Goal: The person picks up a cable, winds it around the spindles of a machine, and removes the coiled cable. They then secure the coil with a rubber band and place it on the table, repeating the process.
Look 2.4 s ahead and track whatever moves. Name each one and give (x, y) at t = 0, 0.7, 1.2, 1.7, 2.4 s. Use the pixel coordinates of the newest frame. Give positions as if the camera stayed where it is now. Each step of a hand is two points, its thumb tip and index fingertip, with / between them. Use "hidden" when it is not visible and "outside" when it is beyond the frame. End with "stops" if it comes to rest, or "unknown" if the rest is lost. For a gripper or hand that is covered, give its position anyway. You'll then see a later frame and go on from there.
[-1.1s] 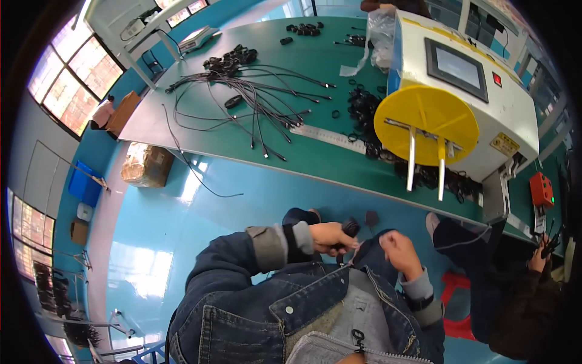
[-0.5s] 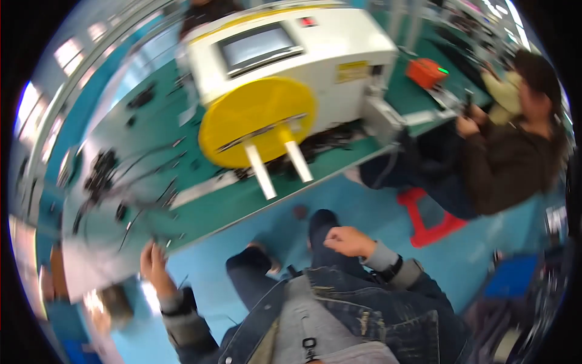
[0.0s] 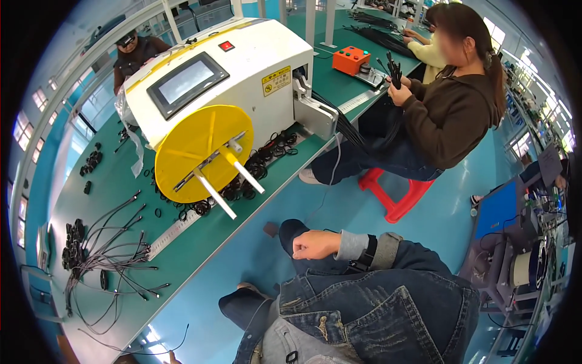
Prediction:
loose black cable: (136, 353) (136, 353) (145, 341) (132, 324) (111, 291)
left hand: (178, 355)/(162, 353) (144, 347)/(149, 345) (91, 331)/(93, 334) (73, 262)/(70, 267) (109, 290)/(110, 288)

